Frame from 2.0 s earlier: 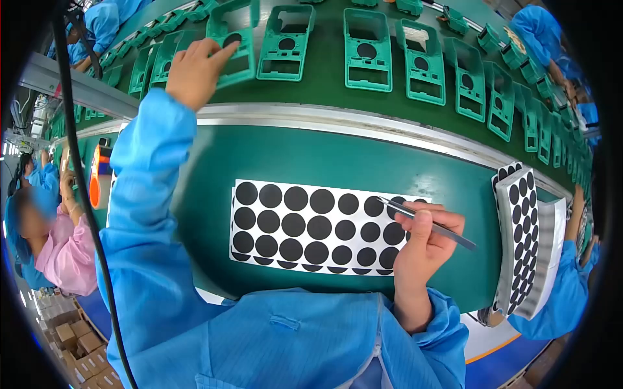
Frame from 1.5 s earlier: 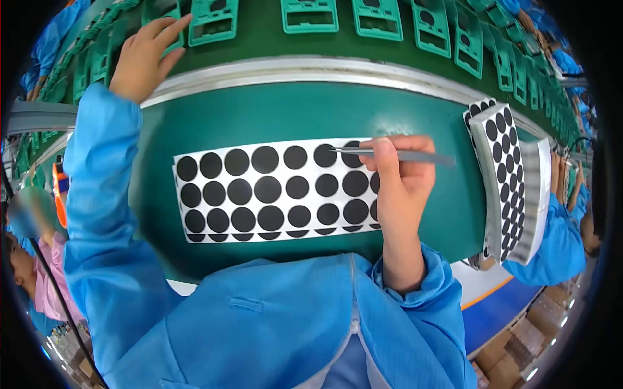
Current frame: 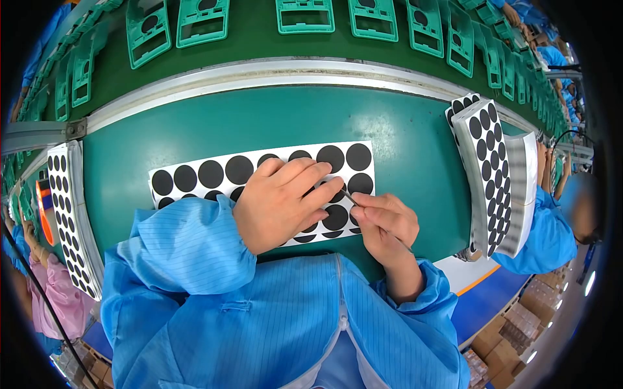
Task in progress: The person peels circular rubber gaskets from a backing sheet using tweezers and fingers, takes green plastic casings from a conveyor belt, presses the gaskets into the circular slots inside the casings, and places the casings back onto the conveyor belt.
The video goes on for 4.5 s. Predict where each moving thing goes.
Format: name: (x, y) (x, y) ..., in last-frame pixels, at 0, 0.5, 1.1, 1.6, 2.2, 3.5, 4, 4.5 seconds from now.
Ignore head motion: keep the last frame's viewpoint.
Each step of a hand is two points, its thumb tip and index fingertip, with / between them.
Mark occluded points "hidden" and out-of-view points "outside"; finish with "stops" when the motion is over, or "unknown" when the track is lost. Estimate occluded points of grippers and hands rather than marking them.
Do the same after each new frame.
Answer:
metal tweezers: (375, 218) (428, 245) (378, 156) (390, 144) (384, 138) (334, 166) (278, 184) (271, 184)
green plastic casing: hidden hidden (69, 56) (104, 51) (116, 53) stops
black rubber ring gasket: (333, 190) (346, 255) (295, 167) (286, 152) (292, 142) (244, 167) (207, 177) (206, 175)
left hand: (317, 216)/(336, 185) (318, 220)/(339, 188) (99, 70)/(81, 61) (79, 70)/(74, 63) (64, 85)/(60, 81) (218, 202)/(183, 146) (209, 218)/(192, 175) (206, 215)/(191, 180)
right hand: (349, 212)/(370, 211) (437, 247)/(444, 237) (388, 143)/(389, 149) (375, 131)/(375, 137) (379, 124)/(375, 134) (330, 150)/(339, 154) (260, 174)/(278, 170) (253, 176)/(271, 171)

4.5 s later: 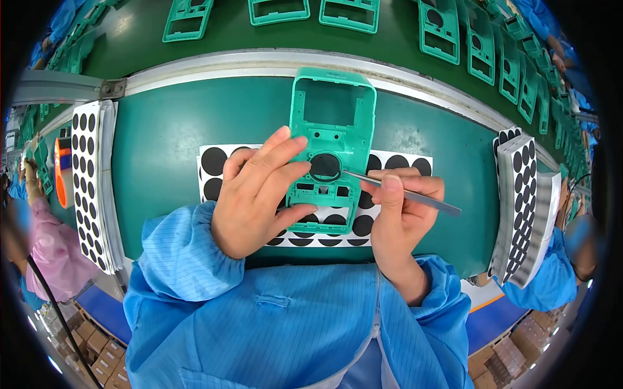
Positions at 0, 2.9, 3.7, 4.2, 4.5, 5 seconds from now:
metal tweezers: (402, 193) (401, 194) (395, 195) (386, 206) (370, 217) (374, 213)
green plastic casing: (328, 154) hidden (325, 152) (325, 154) (322, 156) (309, 158)
black rubber ring gasket: (325, 168) (323, 167) (321, 166) (321, 168) (316, 171) (304, 173)
right hand: (386, 181)/(402, 180) (381, 183)/(401, 180) (369, 180)/(389, 179) (353, 188)/(372, 188) (341, 197)/(358, 194) (345, 196)/(367, 197)

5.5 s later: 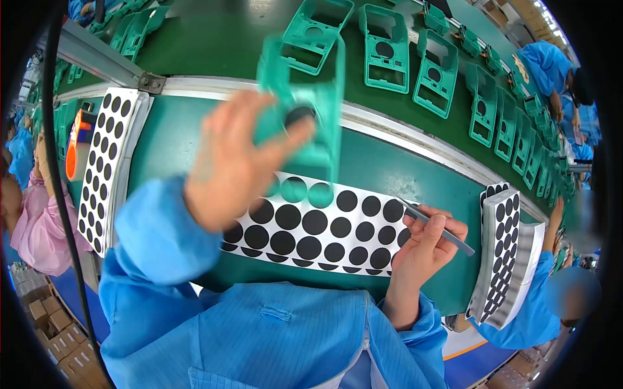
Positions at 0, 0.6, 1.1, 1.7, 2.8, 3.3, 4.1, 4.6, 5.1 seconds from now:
metal tweezers: (435, 226) (431, 226) (439, 231) (436, 222) (417, 248) (461, 275) (429, 211) (426, 211) (421, 216)
green plastic casing: (302, 112) (261, 24) (286, 23) stops
green plastic casing: hidden hidden hidden hidden hidden hidden (158, 22) (191, 30) (281, 148)
black rubber ring gasket: (302, 121) (261, 24) (287, 23) stops
black rubber ring gasket: hidden hidden (393, 210) (393, 210) (390, 214) (410, 241) (364, 204) (360, 204) (351, 204)
left hand: (264, 150)/(305, 126) (243, 43)/(266, 23) (368, 243)/(397, 222) (372, 239)/(397, 219) (379, 226)/(397, 212) (379, 233)/(397, 216) (164, 43)/(153, 35) (176, 33)/(182, 24) (240, 147)/(265, 122)
right hand: (439, 217)/(440, 220) (431, 219)/(433, 218) (430, 221)/(432, 221) (433, 212)/(435, 214) (399, 237)/(415, 243) (456, 265)/(467, 268) (436, 201)/(435, 207) (430, 201)/(431, 205) (425, 204)/(426, 212)

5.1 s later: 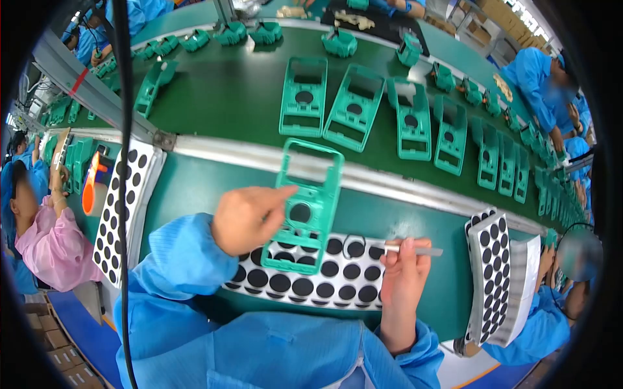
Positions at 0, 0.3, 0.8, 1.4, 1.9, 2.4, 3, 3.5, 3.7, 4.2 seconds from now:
metal tweezers: (407, 250) (394, 260) (371, 282) (367, 279) (366, 279) (364, 277) (359, 276) (354, 276) (347, 282) (346, 287)
green plastic casing: (303, 206) (324, 246) (322, 245) (321, 245) (319, 245) stops
black rubber ring gasket: (354, 245) (335, 249) (321, 260) (319, 258) (315, 258) stops
left hand: (273, 204)/(291, 187) (296, 250)/(314, 233) (299, 282)/(303, 256) (298, 283)/(301, 255) (293, 282)/(295, 262) (293, 282)/(294, 262) (291, 282)/(299, 260) (296, 285)/(307, 257) (300, 286)/(313, 255) (296, 284)/(317, 255)
right hand: (410, 241)/(411, 247) (393, 252)/(399, 255) (358, 275)/(374, 274) (356, 272)/(371, 271) (351, 274)/(367, 271) (349, 272)/(365, 270) (345, 269)/(360, 267) (337, 267)/(350, 267) (327, 271)/(342, 269) (328, 277)/(340, 276)

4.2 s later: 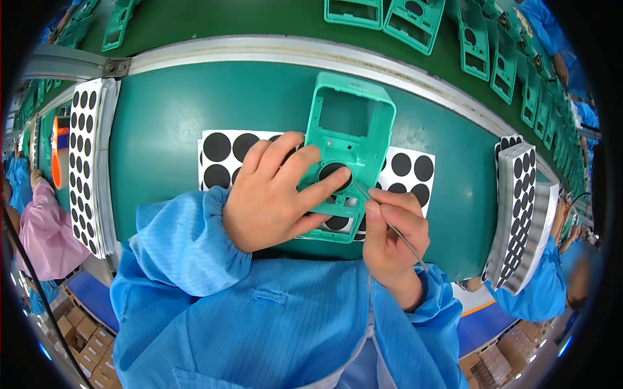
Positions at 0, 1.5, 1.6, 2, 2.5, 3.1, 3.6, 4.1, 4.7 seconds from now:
metal tweezers: (391, 226) hidden (452, 111) (457, 115) (457, 115) (446, 103) (445, 103) (443, 97) (434, 102)
green plastic casing: (343, 159) outside stops
black rubber ring gasket: (335, 177) hidden hidden hidden hidden hidden hidden hidden outside

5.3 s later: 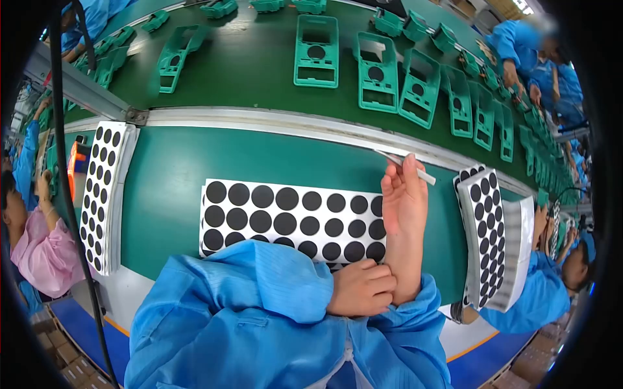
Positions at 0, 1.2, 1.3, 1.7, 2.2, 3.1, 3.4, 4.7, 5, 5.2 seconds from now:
metal tweezers: (406, 166) (394, 238) (393, 239) (392, 239) (373, 281) (422, 232) (404, 213) (368, 192) hidden hidden
green plastic casing: (177, 58) (177, 58) (177, 58) (177, 58) (177, 58) (177, 58) (204, 55) (272, 54) stops
black rubber ring gasket: (331, 251) (331, 251) (331, 251) (331, 251) (339, 253) (365, 221) (344, 207) (355, 190) hidden hidden
left hand: (380, 308)/(387, 297) (324, 269)/(348, 251) (326, 268)/(349, 251) (333, 263)/(349, 249) (339, 256)/(348, 243) (272, 186)/(280, 132) (210, 73)/(191, 44) (132, 76)/(128, 76) unknown
right hand: (413, 159)/(408, 159) (383, 236)/(392, 232) (379, 239)/(388, 233) (375, 239)/(387, 234) (353, 268)/(368, 268) (427, 229)/(436, 229) (403, 207)/(412, 208) (378, 187)/(382, 194) unknown

